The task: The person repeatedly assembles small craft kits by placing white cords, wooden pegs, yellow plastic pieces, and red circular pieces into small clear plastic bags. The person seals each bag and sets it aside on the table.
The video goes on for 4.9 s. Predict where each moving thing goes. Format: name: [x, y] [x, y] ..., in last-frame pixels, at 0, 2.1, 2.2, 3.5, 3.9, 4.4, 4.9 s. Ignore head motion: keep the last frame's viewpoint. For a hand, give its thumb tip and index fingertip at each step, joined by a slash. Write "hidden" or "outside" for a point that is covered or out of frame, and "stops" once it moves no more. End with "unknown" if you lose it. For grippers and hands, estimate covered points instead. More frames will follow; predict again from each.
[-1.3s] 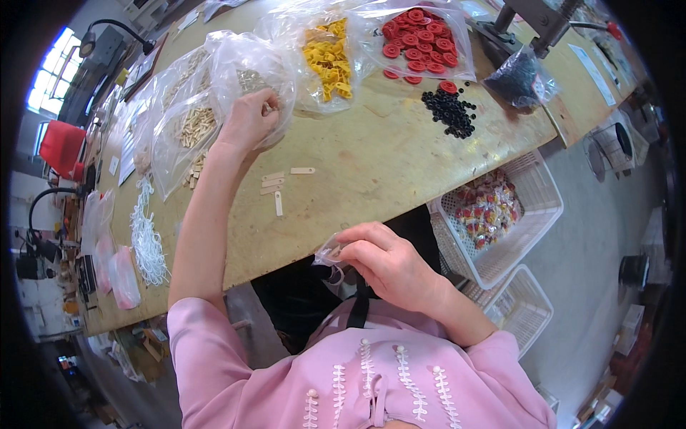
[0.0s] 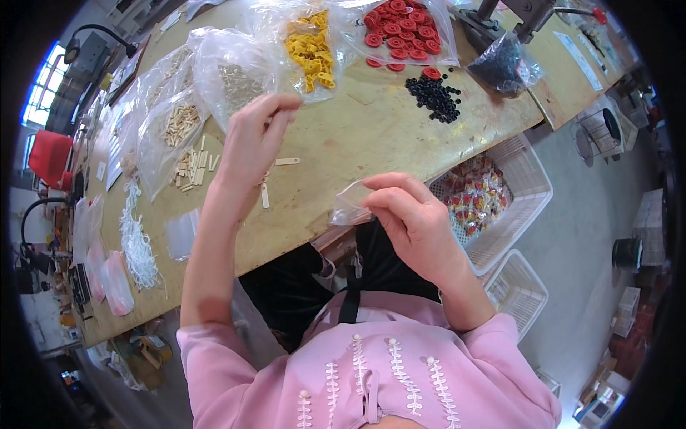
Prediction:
small clear zip bag: [352, 205] [355, 232] [355, 232] [334, 242] [343, 238] [339, 234] [365, 230]
yellow plastic pieces: hidden [325, 158] [326, 158] [340, 244] [349, 240] [344, 235] [369, 230]
yellow plastic pieces: hidden hidden hidden [287, 149] [294, 140] [325, 233] hidden
left hand: [285, 111]/[294, 103] [327, 162]/[324, 151] [325, 162]/[323, 151] [285, 155]/[285, 134] [288, 145]/[294, 130] [328, 239]/[333, 222] [351, 140]/[355, 132]
right hand: [372, 212]/[370, 205] [378, 244]/[372, 235] [378, 244]/[372, 235] [355, 259]/[345, 250] [363, 254]/[355, 245] [357, 255]/[352, 246] [385, 249]/[379, 238]

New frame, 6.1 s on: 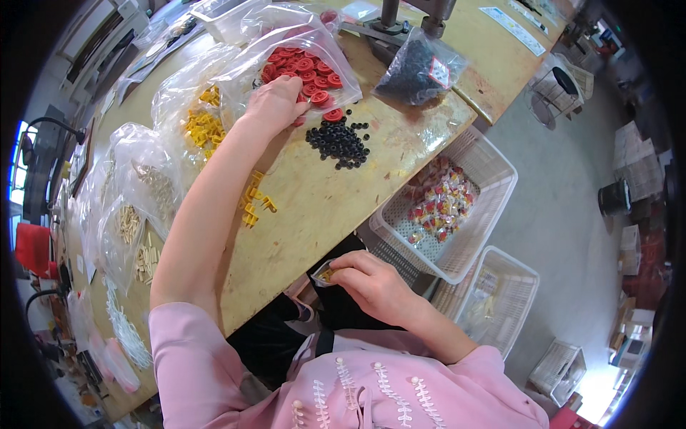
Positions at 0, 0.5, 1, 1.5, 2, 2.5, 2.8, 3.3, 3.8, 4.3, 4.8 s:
small clear zip bag: [324, 275] [330, 276] [304, 306] [311, 294] [327, 286] [333, 277] [321, 287] [287, 325] [268, 338] [334, 287] hidden
small clear zip bag: hidden hidden hidden hidden hidden hidden hidden hidden hidden [157, 329] [165, 314]
red plastic wheels: [299, 98] [279, 113] [304, 304] [313, 293] [328, 285] [336, 273] [327, 285] [291, 328] [274, 338] [340, 286] hidden
small black rings: hidden hidden hidden hidden [335, 156] [324, 168] hidden hidden hidden hidden hidden
left hand: [303, 100]/[293, 93] [275, 97]/[280, 89] [300, 299]/[300, 292] [310, 307]/[314, 298] [336, 164]/[338, 152] [322, 172]/[322, 162] [315, 288]/[319, 276] [278, 323]/[281, 316] [263, 337]/[262, 334] [240, 341]/[234, 344] [161, 314]/[162, 318]
right hand: [343, 285]/[337, 279] [348, 284]/[344, 278] [319, 312]/[308, 308] [326, 312]/[319, 308] [344, 296]/[340, 292] [351, 285]/[348, 278] [336, 299]/[330, 292] [299, 321]/[289, 316] [278, 330]/[276, 326] [344, 270]/[337, 267] [390, 244]/[385, 241]

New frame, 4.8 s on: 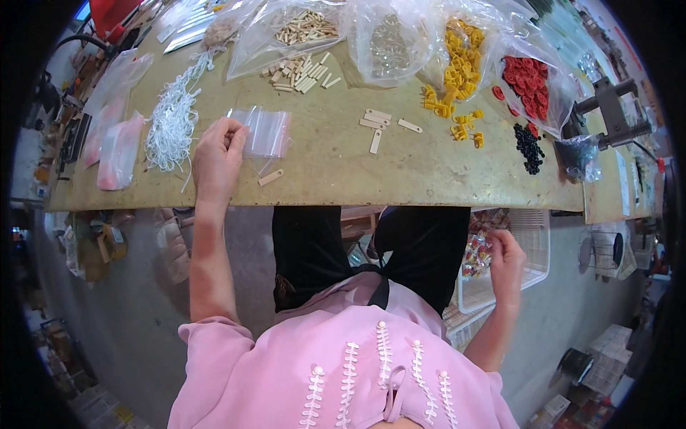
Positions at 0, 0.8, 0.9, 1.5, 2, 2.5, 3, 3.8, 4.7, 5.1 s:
small clear zip bag: [258, 132] [381, 225] [384, 225] [393, 221] [389, 221] [380, 220] [346, 252] [348, 249] [351, 216] [343, 223]
white cord: hidden hidden hidden hidden hidden hidden hidden [178, 82] [355, 198] [341, 222]
left hand: [244, 130]/[238, 135] [362, 217]/[356, 214] [368, 217]/[363, 210] [377, 229]/[377, 219] [372, 229]/[376, 222] [362, 232]/[367, 232] [338, 260]/[336, 254] [180, 74]/[183, 74] [337, 212]/[338, 203] [322, 244]/[319, 238]
right hand: [493, 238]/[489, 234] [380, 232]/[376, 235] [382, 228]/[381, 236] [384, 220]/[382, 229] [382, 219]/[380, 228] [384, 224]/[379, 235] [376, 264]/[362, 253] [380, 258]/[370, 251] [359, 235]/[349, 222] [351, 249]/[346, 233]

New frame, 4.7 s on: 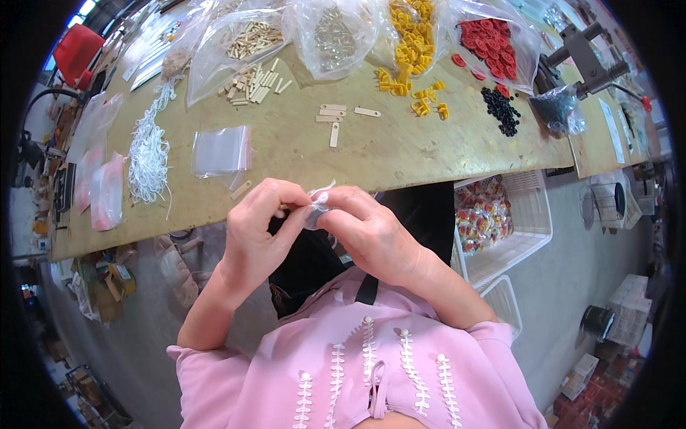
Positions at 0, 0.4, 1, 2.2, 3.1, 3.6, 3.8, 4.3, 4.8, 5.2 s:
small clear zip bag: [315, 213] [312, 222] [324, 216] [337, 205] [341, 207] [357, 200] [363, 202] [374, 192] [386, 194] [391, 191]
white cord: [320, 195] [315, 221] [325, 223] [342, 229] [351, 234] [356, 232] hidden hidden hidden hidden
flat wooden strips with holes: [333, 109] [333, 109] [333, 109] [333, 109] [335, 109] [352, 160] [361, 187] [382, 188] hidden hidden
left hand: [306, 212]/[304, 203] [303, 245]/[298, 240] [253, 147]/[258, 141] [296, 106]/[293, 98] [331, 114]/[328, 103] [334, 117]/[327, 115] [353, 195]/[359, 177] [313, 109]/[313, 108] [328, 55]/[329, 50] [321, 69]/[319, 64]
right hand: [334, 231]/[319, 220] [330, 245]/[321, 230] [348, 229]/[341, 219] [360, 223]/[351, 210] [360, 224]/[356, 211] [380, 219]/[376, 206] [381, 215]/[375, 202] [392, 203]/[394, 192] [402, 208]/[407, 199] [406, 206]/[411, 197]

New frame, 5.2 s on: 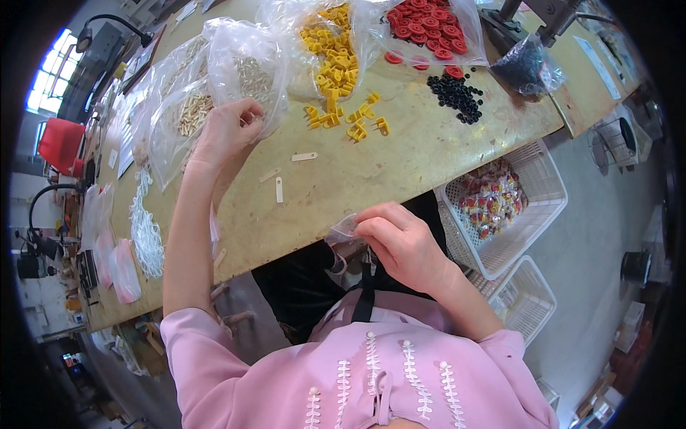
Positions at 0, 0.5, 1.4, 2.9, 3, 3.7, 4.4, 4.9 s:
small clear zip bag: [344, 230] [340, 229] [349, 223] [373, 216] [374, 216] [365, 221] [388, 221] [401, 212]
yellow plastic pieces: hidden hidden [361, 124] [357, 110] [356, 111] [380, 215] [405, 215] [419, 202]
left hand: [259, 121]/[258, 115] [253, 130]/[252, 121] [343, 190]/[345, 178] [349, 114]/[353, 98] [348, 116]/[352, 100] [362, 211]/[377, 191] [405, 40]/[417, 23] [402, 61]/[407, 48]
right hand: [365, 239]/[365, 232] [368, 237]/[363, 227] [371, 243]/[364, 229] [396, 235]/[395, 218] [398, 235]/[397, 217] [385, 241]/[380, 222] [405, 236]/[402, 225] [415, 228]/[417, 216]

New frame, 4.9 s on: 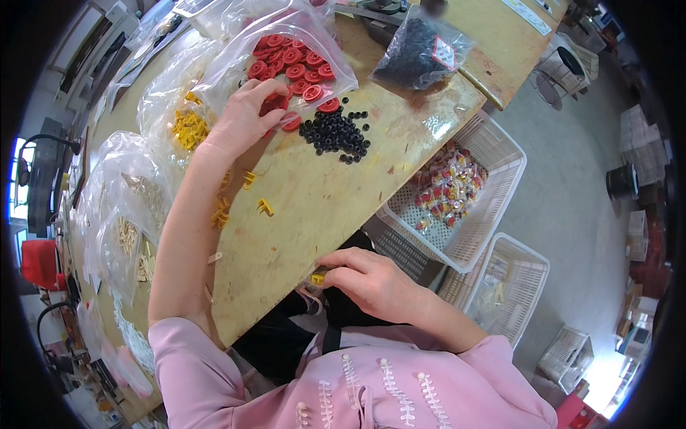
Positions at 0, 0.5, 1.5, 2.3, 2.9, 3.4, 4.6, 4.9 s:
small clear zip bag: [314, 281] [326, 268] [302, 294] [327, 272] [331, 264] [290, 305] [322, 312] hidden
yellow plastic pieces: [317, 279] [325, 272] hidden hidden [334, 278] hidden hidden hidden
red plastic wheels: [274, 105] [278, 135] [295, 294] [327, 271] [330, 262] [296, 301] [329, 309] hidden
red plastic wheel: hidden [247, 142] [269, 299] [253, 219] [247, 163] stops
small black rings: hidden hidden hidden [304, 141] [324, 214] hidden hidden hidden
left hand: [279, 110]/[280, 92] [271, 144]/[272, 124] [294, 302]/[293, 288] [298, 149]/[294, 137] [309, 223]/[315, 211] [286, 316]/[284, 298] [265, 353]/[259, 357] [173, 329]/[171, 336]
right hand: [336, 289]/[330, 281] [348, 277]/[340, 270] [317, 298]/[313, 292] [350, 280]/[341, 276] [355, 279]/[345, 272] [311, 311]/[300, 309] [330, 296]/[325, 296] [439, 205]/[436, 196]

